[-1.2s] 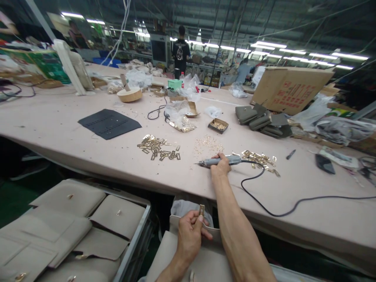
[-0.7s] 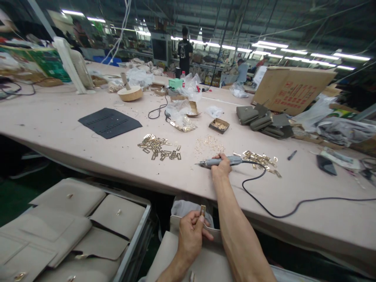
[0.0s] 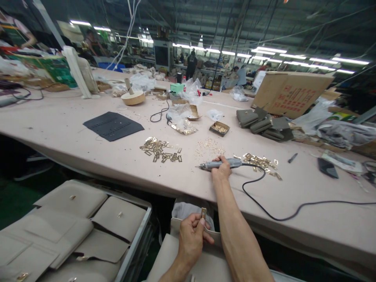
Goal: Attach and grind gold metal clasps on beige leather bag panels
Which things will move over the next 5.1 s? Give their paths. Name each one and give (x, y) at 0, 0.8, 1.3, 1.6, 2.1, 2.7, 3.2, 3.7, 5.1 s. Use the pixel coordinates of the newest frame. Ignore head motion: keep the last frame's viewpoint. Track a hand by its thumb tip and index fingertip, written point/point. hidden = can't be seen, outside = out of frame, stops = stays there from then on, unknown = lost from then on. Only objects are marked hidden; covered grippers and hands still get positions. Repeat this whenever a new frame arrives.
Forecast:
gray corded rotary tool: (220, 164) (224, 166) (226, 168) (226, 168) (227, 169) (230, 171) (239, 182) (239, 182) (259, 211)
beige leather bag panel: (188, 257) (188, 254) (189, 254) (189, 254) (190, 256) (190, 256) (199, 262) (200, 263) (202, 276)
gold metal clasp: (203, 213) (204, 213) (204, 213) (204, 213) (205, 212) (205, 216) (215, 214) (217, 213) (209, 212)
left hand: (206, 216)/(206, 223) (206, 217)/(206, 224) (206, 217)/(207, 223) (207, 216)/(207, 221) (206, 216)/(207, 222) (207, 218)/(207, 219) (217, 219)/(204, 194) (219, 218)/(208, 192) (211, 217)/(211, 213)
right hand: (220, 155)/(224, 159) (224, 157)/(227, 162) (226, 158)/(228, 162) (226, 158)/(229, 163) (227, 159)/(229, 164) (231, 160)/(233, 165) (238, 171)/(242, 175) (238, 172)/(241, 175) (247, 197)/(253, 200)

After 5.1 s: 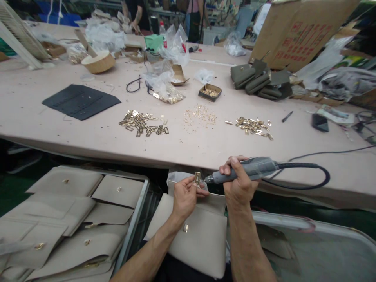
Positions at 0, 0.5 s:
gray corded rotary tool: (244, 171) (234, 174)
right hand: (232, 159)/(239, 161) (218, 163)/(226, 165)

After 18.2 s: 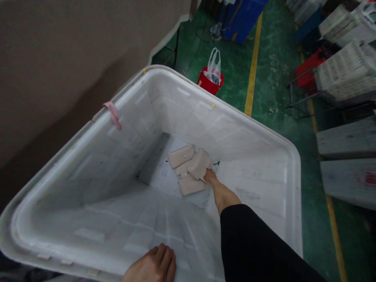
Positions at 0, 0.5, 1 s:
beige leather pouch: (200, 164) (201, 166) (204, 183)
right hand: (204, 175)/(207, 171) (208, 178)/(210, 171) (201, 195)/(203, 194)

